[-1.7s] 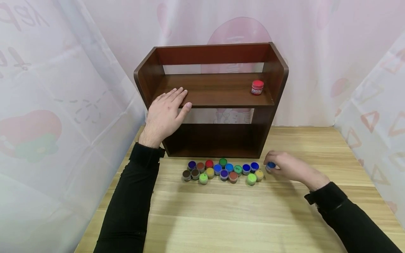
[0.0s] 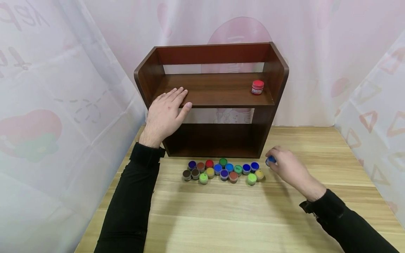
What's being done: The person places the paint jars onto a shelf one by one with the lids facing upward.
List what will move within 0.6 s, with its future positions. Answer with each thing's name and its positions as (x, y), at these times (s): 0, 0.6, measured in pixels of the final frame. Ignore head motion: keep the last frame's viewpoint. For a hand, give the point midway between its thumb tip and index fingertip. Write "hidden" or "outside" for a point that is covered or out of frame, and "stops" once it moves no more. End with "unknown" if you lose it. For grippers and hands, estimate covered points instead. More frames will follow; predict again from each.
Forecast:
light blue paint jar: (271, 161) (263, 145)
right hand: (262, 160) (254, 145)

